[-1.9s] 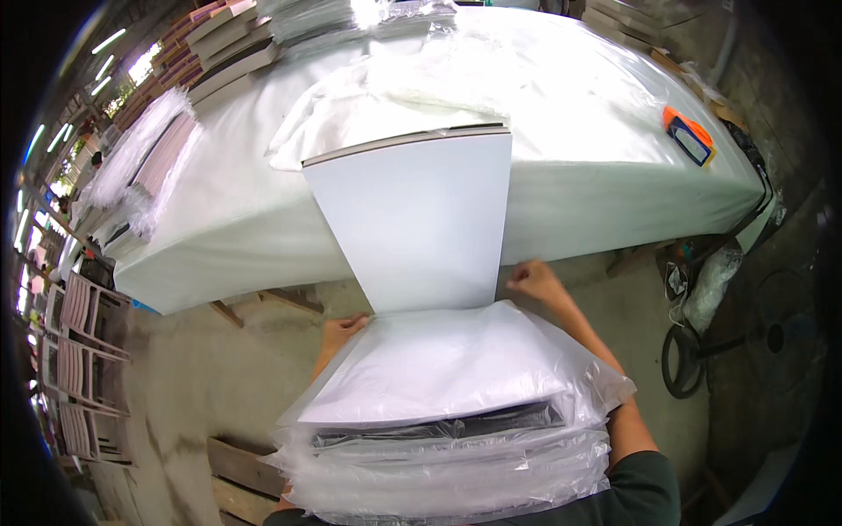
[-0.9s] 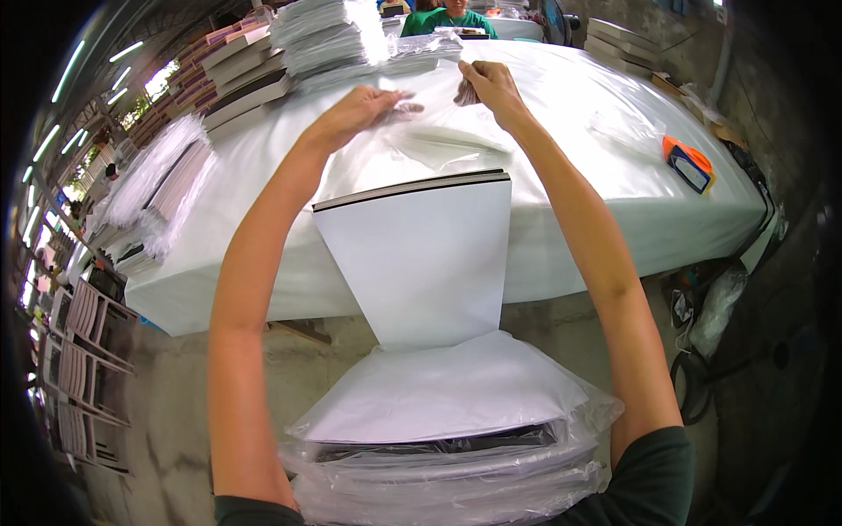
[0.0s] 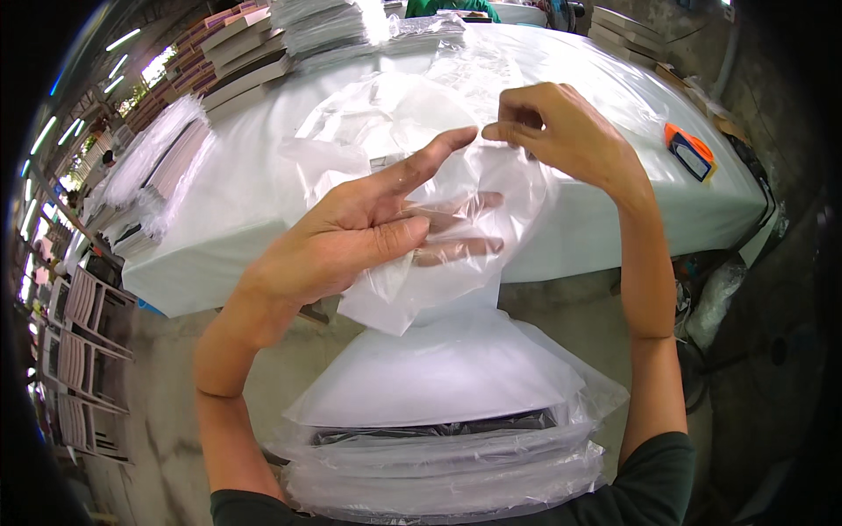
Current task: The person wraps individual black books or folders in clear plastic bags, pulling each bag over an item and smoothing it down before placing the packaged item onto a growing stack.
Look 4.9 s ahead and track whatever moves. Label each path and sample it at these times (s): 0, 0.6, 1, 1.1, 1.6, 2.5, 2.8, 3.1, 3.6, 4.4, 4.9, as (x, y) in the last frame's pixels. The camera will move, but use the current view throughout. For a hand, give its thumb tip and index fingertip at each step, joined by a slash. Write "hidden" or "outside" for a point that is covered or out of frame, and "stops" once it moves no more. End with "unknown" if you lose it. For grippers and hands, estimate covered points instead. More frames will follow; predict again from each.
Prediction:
clear plastic bag: (434, 224) (382, 247) (335, 242) (328, 247) (381, 297) (389, 288) (385, 282) (387, 285) (417, 265) (425, 274) (405, 286)
left hand: (434, 223)/(458, 137) (436, 215)/(460, 199) (439, 231)/(445, 194) (444, 241)/(443, 184) (443, 253)/(432, 180) (427, 239)/(415, 183) (443, 264)/(423, 162) (438, 255)/(424, 181) (438, 248)/(427, 160) (295, 264)/(283, 217) (338, 268)/(354, 229)
right hand: (492, 135)/(516, 129) (466, 282)/(472, 250) (499, 227)/(516, 189) (491, 237)/(508, 211) (458, 267)/(459, 254) (470, 282)/(472, 295) (462, 274)/(466, 292) (454, 261)/(457, 274) (469, 282)/(475, 280) (535, 196)/(500, 196) (514, 261)/(488, 253)

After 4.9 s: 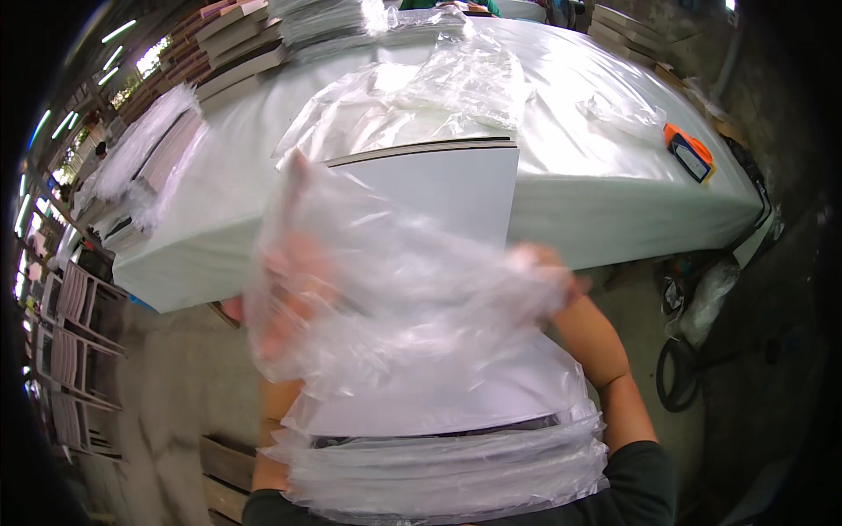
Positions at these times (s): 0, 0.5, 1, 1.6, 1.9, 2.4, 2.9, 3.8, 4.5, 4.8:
clear plastic bag: (401, 283) (420, 227) (406, 272) (424, 241) (412, 238) (411, 244) (417, 239) (438, 333) (444, 365) (444, 365)
white-fronted board with black back: (425, 224) (427, 252) (412, 277) (427, 267) (423, 276) (419, 268) (421, 260) (438, 332) (435, 369) (435, 369)
left hand: (332, 265)/(349, 224) (287, 203)/(273, 165) (326, 266)/(344, 231) (317, 263)/(327, 246) (315, 264)/(329, 246) (285, 218)/(293, 190) (316, 243)/(323, 256) (367, 328)/(369, 329) (414, 81)/(395, 55) (413, 103)/(413, 82)
right hand: (511, 258)/(485, 249) (531, 189)/(513, 148) (513, 231)/(506, 216) (521, 237)/(508, 214) (533, 225)/(514, 190) (531, 220)/(516, 199) (527, 210)/(516, 192) (516, 299)/(513, 290) (438, 103)/(444, 93) (452, 90)/(454, 77)

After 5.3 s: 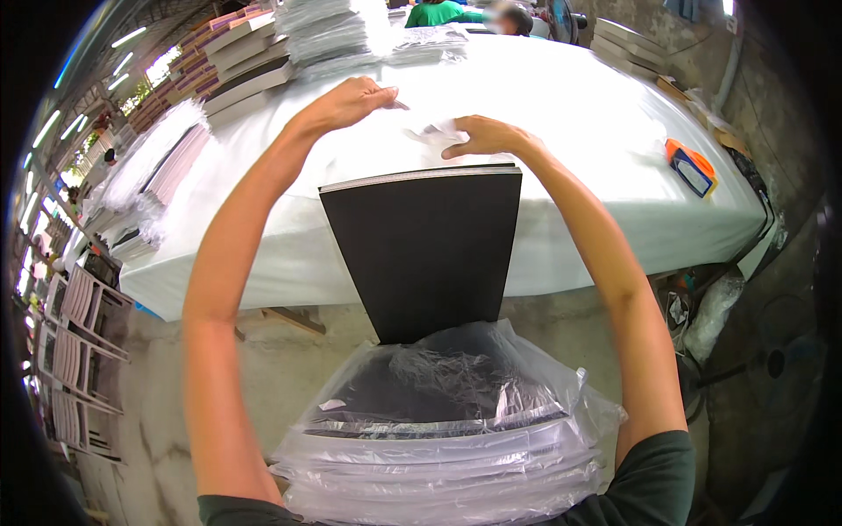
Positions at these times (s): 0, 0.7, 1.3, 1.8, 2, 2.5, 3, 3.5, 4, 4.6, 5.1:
clear plastic bag: (408, 129) (370, 244) (382, 287) (396, 291) (406, 302) (407, 302) (379, 282) (369, 310) (389, 324) (423, 281) (422, 271)
black-fronted board with white back: (429, 256) (429, 256) (429, 256) (429, 256) (429, 256) (429, 256) (429, 256) (429, 256) (429, 256) (429, 256) (420, 294)
left hand: (401, 94)/(401, 108) (420, 277)/(429, 237) (429, 240)/(434, 199) (406, 207)/(400, 164) (426, 250)/(402, 182) (375, 303)/(367, 290) (298, 296)/(309, 275) (301, 311)/(314, 297) (220, 298)/(256, 317) (323, 263)/(328, 280) (292, 219)/(299, 211)
right hand: (441, 155)/(445, 126) (456, 128)/(449, 103) (476, 246)/(480, 238) (456, 348)/(458, 336) (475, 274)/(487, 268) (542, 210)/(499, 246) (530, 186)/(510, 188) (517, 165)/(499, 188) (519, 320)/(520, 312) (513, 247)/(506, 221) (550, 233)/(544, 220)

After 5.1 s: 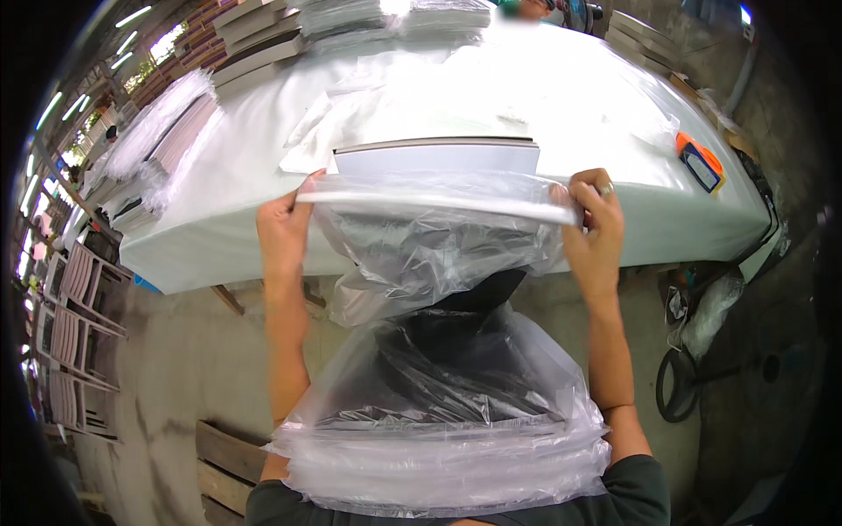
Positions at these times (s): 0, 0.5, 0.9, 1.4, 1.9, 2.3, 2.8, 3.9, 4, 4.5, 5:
clear plastic bag: (432, 239) (439, 242) (435, 356) (443, 361) stops
black-fronted board with white back: (434, 256) (439, 248) (435, 359) (441, 362) stops
clear plastic bag: hidden hidden hidden (436, 85) (379, 107) (365, 116) (384, 112) (408, 197) (417, 206) (456, 230) (460, 232)
left hand: (301, 182)/(308, 175) (362, 280)/(370, 285) (357, 307)/(361, 299) (341, 79)/(345, 70) (360, 48)/(377, 72) (322, 75)/(331, 78) (330, 82)/(338, 72) (425, 186)/(444, 176) (427, 183)/(444, 165) (355, 175)/(390, 133) (400, 203)/(401, 164)
right hand: (563, 207)/(558, 194) (513, 257)/(507, 247) (539, 272)/(544, 273) (457, 55)/(457, 57) (443, 139)/(418, 157) (401, 106)/(395, 111) (388, 64)/(390, 51) (470, 115)/(468, 101) (460, 183)/(454, 159) (498, 185)/(489, 182) (500, 193)/(507, 192)

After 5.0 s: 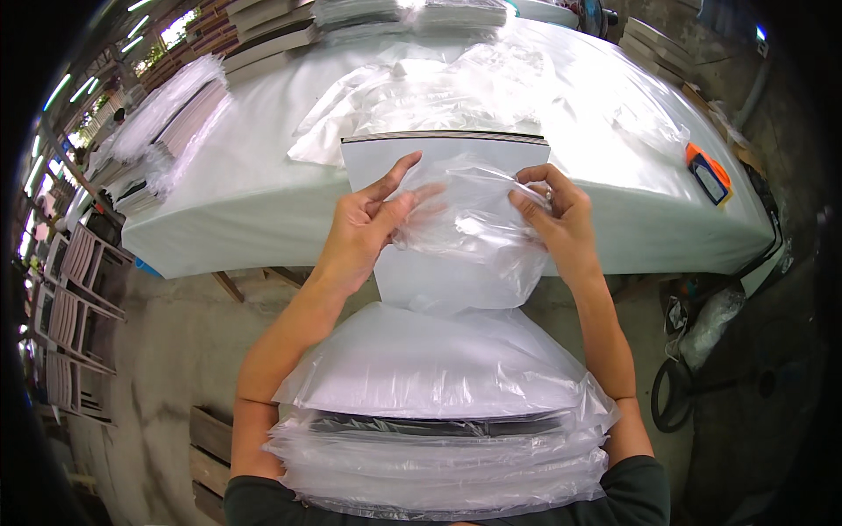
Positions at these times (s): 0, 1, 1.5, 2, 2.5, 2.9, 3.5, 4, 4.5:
clear plastic bag: (467, 230) (476, 249) (470, 248) (398, 237) (421, 236) (454, 229) (418, 238) (407, 224) (406, 243)
left hand: (408, 198)/(410, 159) (431, 204)/(435, 165) (430, 215)/(419, 145) (400, 191)/(376, 114) (373, 170)/(365, 96) (387, 186)/(415, 181) (439, 224)/(437, 181) (429, 226)/(411, 154) (421, 229)/(414, 164)
right hand: (510, 193)/(516, 192) (511, 213)/(524, 189) (505, 212)/(520, 186) (482, 231)/(475, 227) (464, 216)/(465, 222) (509, 202)/(511, 215) (472, 227)/(477, 215) (448, 242)/(449, 224) (439, 256)/(436, 246)

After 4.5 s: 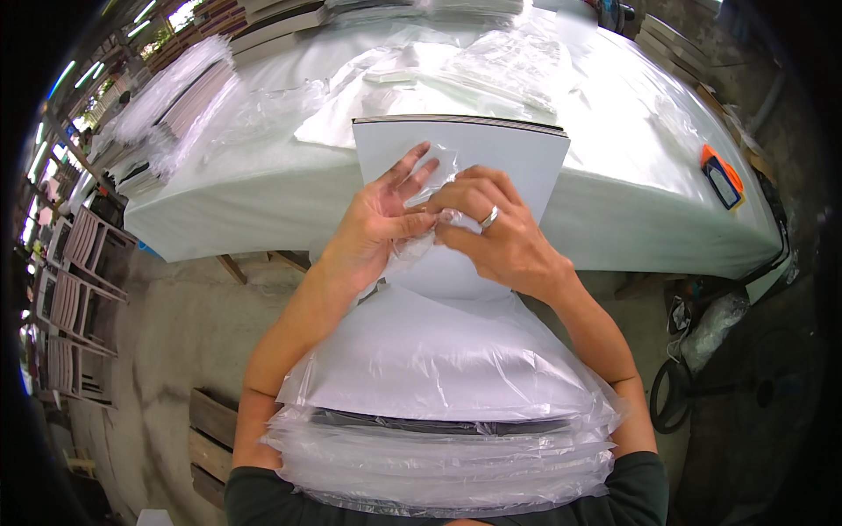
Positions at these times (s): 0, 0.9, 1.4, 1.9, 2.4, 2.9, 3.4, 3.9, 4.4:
clear plastic bag: (414, 230) (427, 256) (511, 155) (515, 131) (526, 141) (499, 145) (423, 210) (414, 227) (454, 212)
clear plastic bag: (263, 121) (199, 159) (339, 67) (383, 50) (414, 69) stops
white board: (457, 208) (457, 208) (457, 208) (457, 208) (457, 208) (457, 208) (457, 208) (457, 208) (451, 232)
left hand: (431, 216)/(424, 149) (231, 171)/(216, 156) (330, 44)/(335, 18) (420, 73)/(427, 69) (463, 103)/(464, 90) (525, 126)/(500, 119) (333, 196)/(360, 191) (333, 203)/(357, 156) (339, 173)/(330, 129)
right hand: (448, 245)/(446, 234) (502, 190)/(517, 187) (506, 82)/(508, 82) (507, 47)/(511, 49) (512, 60)/(510, 55) (532, 48)/(543, 50) (504, 256)/(511, 270) (542, 282)/(528, 272) (580, 208)/(572, 146)

